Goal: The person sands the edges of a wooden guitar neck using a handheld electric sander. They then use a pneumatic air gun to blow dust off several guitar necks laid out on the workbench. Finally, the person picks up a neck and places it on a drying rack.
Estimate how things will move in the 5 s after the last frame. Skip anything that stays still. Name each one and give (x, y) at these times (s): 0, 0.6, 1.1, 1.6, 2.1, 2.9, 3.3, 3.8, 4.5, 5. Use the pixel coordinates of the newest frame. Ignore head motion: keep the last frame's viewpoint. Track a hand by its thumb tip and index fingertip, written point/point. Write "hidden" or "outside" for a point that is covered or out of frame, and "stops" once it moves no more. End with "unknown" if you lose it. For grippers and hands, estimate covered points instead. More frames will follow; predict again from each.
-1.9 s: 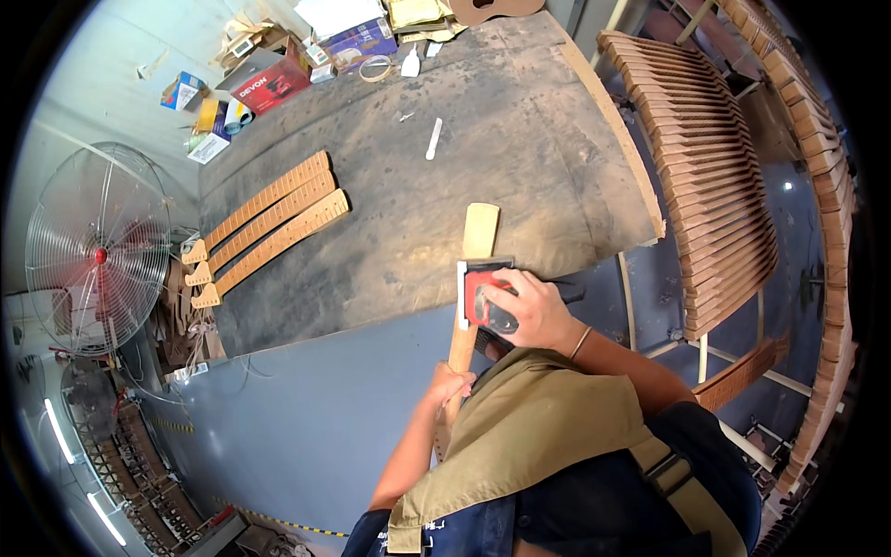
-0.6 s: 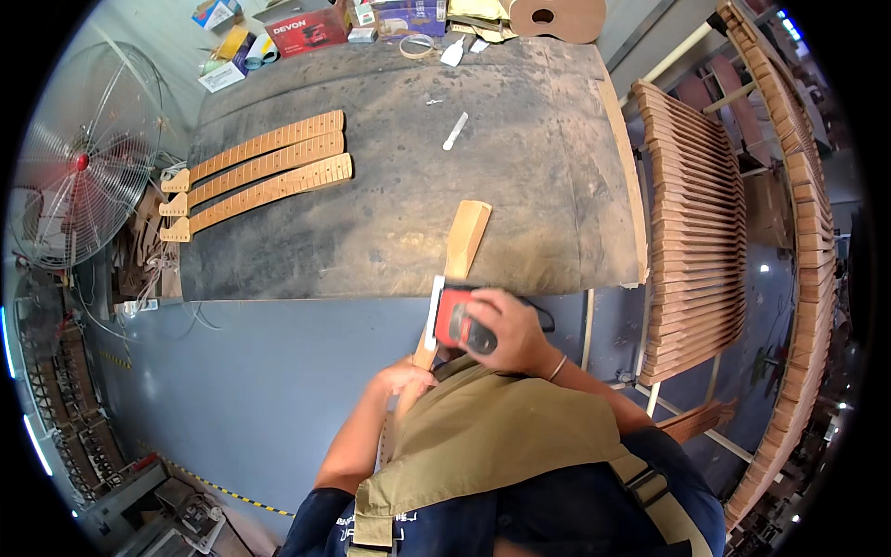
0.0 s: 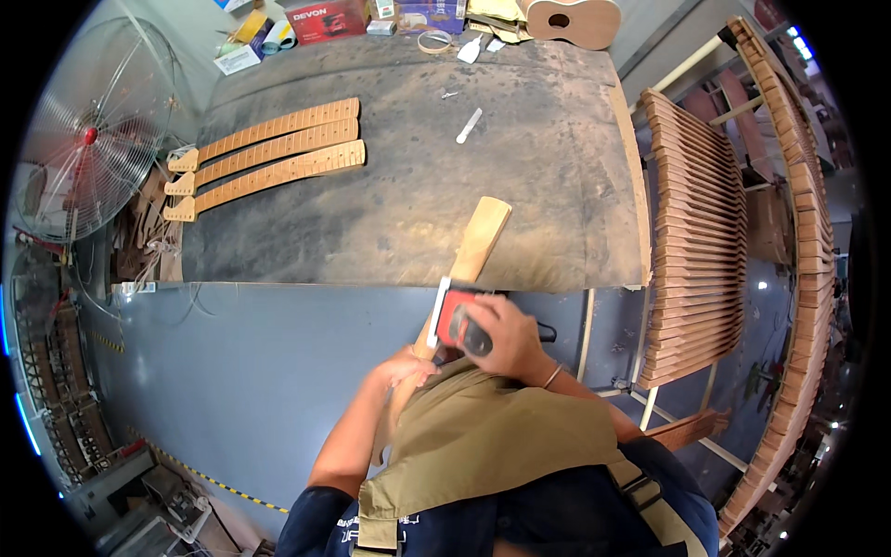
red and black electric sander: (464, 322) (473, 295) (455, 334) (476, 302) (463, 275) (482, 176) (498, 196) (484, 222) (514, 211) (548, 201)
wooden guitar neck: (439, 317) (441, 316) (447, 305) (446, 319) (443, 326) (458, 301) (459, 303) (451, 318) (460, 301) (444, 263)
left hand: (438, 373)/(432, 367) (442, 359)/(433, 360) (435, 359)/(427, 360) (437, 355)/(421, 357) (441, 348)/(433, 369) (435, 342)/(431, 362) (433, 342)/(430, 359) (432, 347)/(431, 349) (444, 347)/(427, 336) (420, 338)/(420, 319)
right hand: (467, 342)/(470, 308) (473, 320)/(478, 284) (460, 351)/(458, 324) (478, 323)/(486, 286) (457, 304)/(465, 258) (465, 175)/(484, 141) (482, 194)/(499, 156) (465, 225)/(472, 182) (499, 209)/(513, 171) (549, 203)/(551, 168)

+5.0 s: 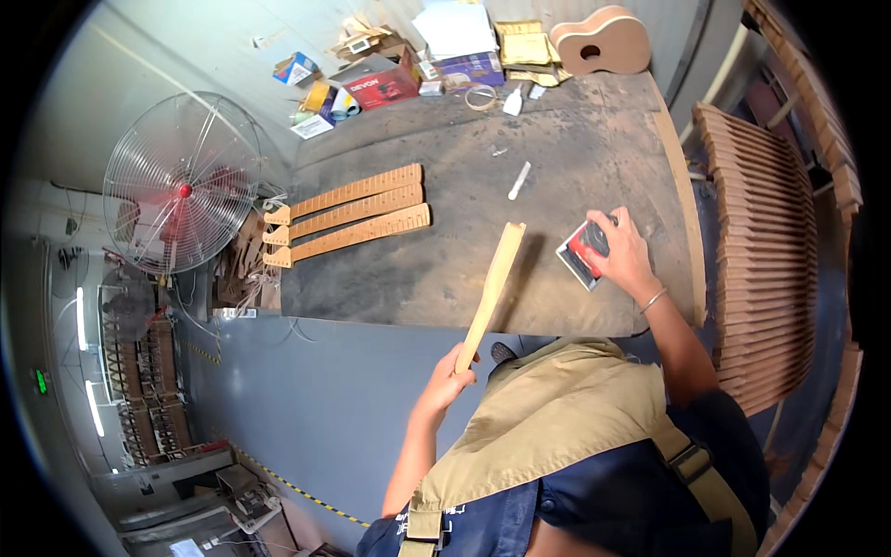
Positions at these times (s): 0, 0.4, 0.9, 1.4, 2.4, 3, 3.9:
wooden guitar neck: (482, 317) (427, 295) (329, 283) (340, 273) (328, 272) stops
left hand: (474, 375)/(476, 359) (430, 329)/(430, 329) (375, 283)/(378, 265) (348, 283)/(344, 269) (277, 340)/(280, 342) (294, 399)/(300, 402) (268, 392)/(274, 395)
right hand: (593, 250)/(590, 217) (582, 241)/(585, 206) (411, 267)/(407, 231) (397, 280)/(382, 252) (272, 319)/(270, 309) (212, 325)/(210, 320) (171, 290)/(174, 290)

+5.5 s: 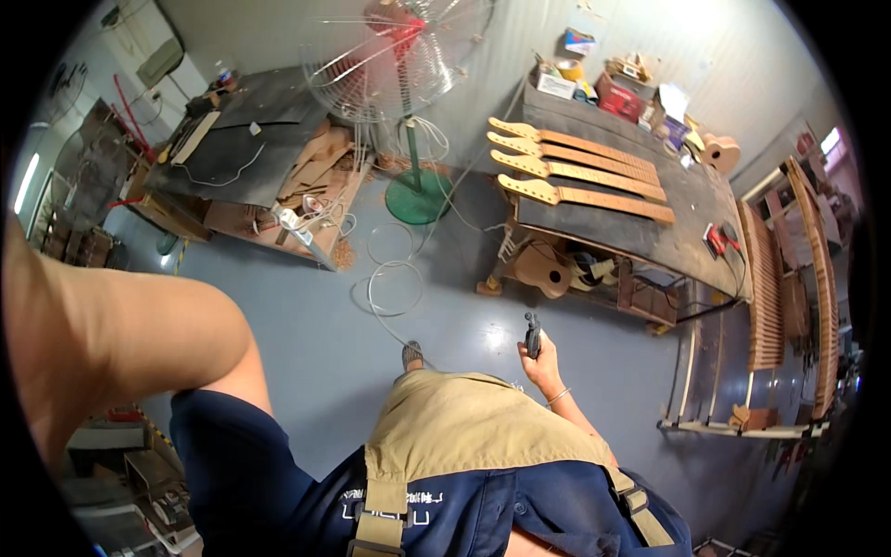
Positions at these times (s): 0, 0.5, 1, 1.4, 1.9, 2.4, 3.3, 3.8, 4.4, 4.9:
black air gun with hose: (532, 336) (552, 339) (581, 306) (612, 359) (652, 308) (617, 298) (579, 243) (560, 244) (562, 241) (564, 238)
right hand: (520, 346)/(529, 347) (540, 339)/(547, 341) (558, 307)/(562, 306) (618, 370)/(621, 355) (658, 330)/(661, 314) (617, 321)/(624, 306) (582, 266)/(589, 249) (562, 267)/(572, 252) (568, 260)/(577, 246) (567, 265)/(580, 247)

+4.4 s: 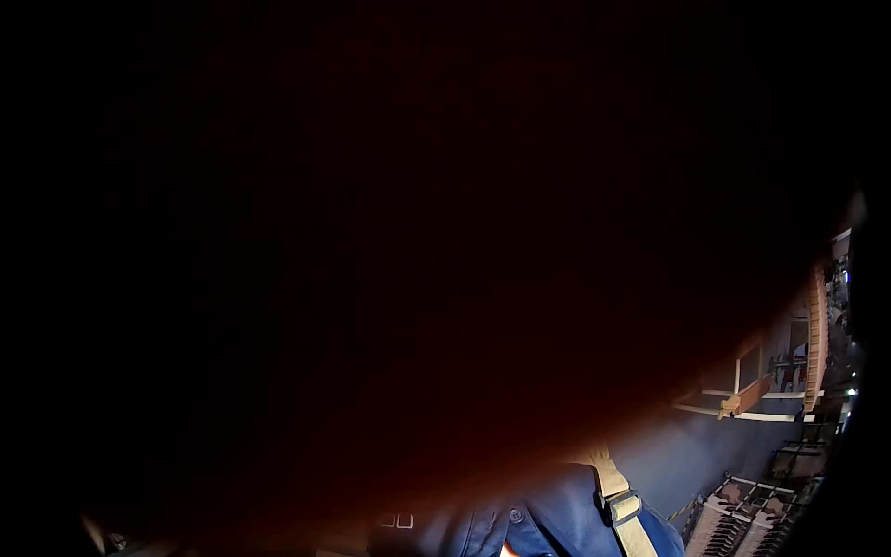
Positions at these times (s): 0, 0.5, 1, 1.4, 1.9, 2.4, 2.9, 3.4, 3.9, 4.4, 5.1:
black air gun with hose: (507, 352) (508, 348) (512, 353) (505, 347) (503, 345) (516, 347) (570, 333) (564, 284) (493, 208) (488, 183) (646, 280)
left hand: (535, 361)/(596, 275) (568, 331)/(623, 231) (615, 293)/(658, 181) (592, 263)/(623, 160) (585, 237)/(607, 140) (610, 78)/(598, 21) (430, 281)/(415, 280) (425, 285)/(430, 287) (422, 270)/(425, 269) (414, 252)/(412, 255) (547, 288)/(542, 259)
right hand: (518, 363)/(527, 347) (517, 368)/(531, 347) (520, 370)/(528, 347) (515, 367)/(522, 343) (514, 364)/(518, 337) (522, 365)/(534, 340) (576, 347)/(576, 344) (572, 274)/(562, 253) (498, 228)/(511, 214) (487, 210)/(499, 195) (647, 288)/(664, 294)

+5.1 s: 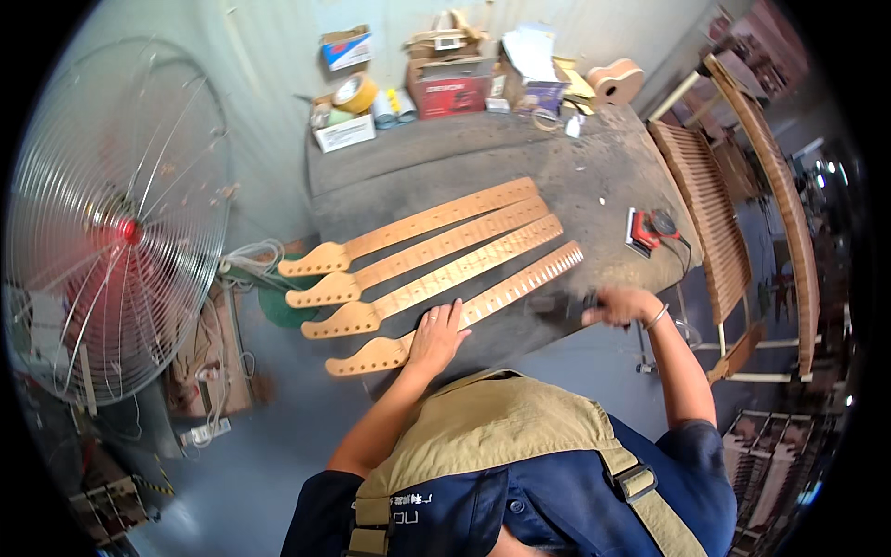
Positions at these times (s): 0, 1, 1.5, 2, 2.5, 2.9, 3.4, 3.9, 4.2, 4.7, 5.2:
black air gun with hose: (582, 305) (513, 262) (504, 266) (582, 337) (509, 334) (435, 312) (531, 235) (493, 263) (358, 315) (342, 286) (358, 167)
left hand: (470, 333)/(458, 302) (410, 360)/(394, 344) (419, 352)/(398, 339) (444, 338)/(431, 322) (397, 365)/(386, 339) (341, 418)/(326, 394) (264, 423)/(268, 430) (268, 444)/(248, 431) (344, 396)/(321, 369) (295, 344)/(282, 331) (315, 190)/(309, 176)
right hand: (583, 316)/(608, 315) (524, 272)/(538, 266) (506, 284)/(522, 270) (586, 349)/(605, 358) (505, 361)/(506, 353) (393, 367)/(373, 302) (547, 262)/(495, 197) (496, 257)/(471, 242) (362, 306)/(344, 308) (450, 352)/(443, 348) (528, 322)/(530, 311)

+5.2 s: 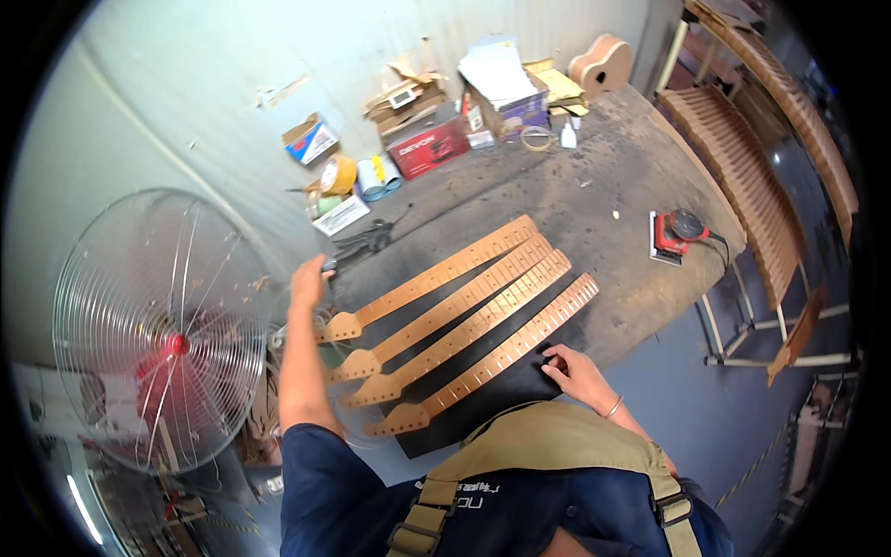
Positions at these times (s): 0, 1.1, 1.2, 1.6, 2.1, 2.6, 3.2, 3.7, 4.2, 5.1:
black air gun with hose: (365, 241) (391, 235) stops
wooden guitar neck: (494, 362) (498, 380) (495, 380) (499, 374) hidden hidden hidden hidden hidden hidden
wooden guitar neck: (464, 331) (464, 331) (464, 331) (458, 334) (494, 381) (488, 387) stops
wooden guitar neck: (448, 308) (448, 308) (448, 308) (448, 308) (448, 308) (441, 309) (460, 348) (460, 348) hidden hidden
wooden guitar neck: (429, 280) (429, 280) (429, 280) (429, 280) (429, 280) (429, 280) (422, 280) (481, 269) (465, 346) (463, 344)
left hand: (330, 273)/(321, 261) (470, 412)/(464, 387) (467, 416)/(465, 395) (425, 371)/(411, 353) (447, 428)/(434, 408) (414, 343)/(404, 320) (394, 333)/(379, 333) (351, 337)/(338, 327) (451, 371)/(429, 357) (444, 378)/(435, 356)
right hand: (545, 371)/(548, 358) (535, 358)/(530, 350) (527, 369)/(525, 355) (555, 265)/(566, 246) (583, 314)/(594, 301) (537, 246)/(549, 232) (500, 256)/(486, 233) (560, 231)/(553, 224) (527, 318)/(521, 298) (541, 293)/(538, 291)

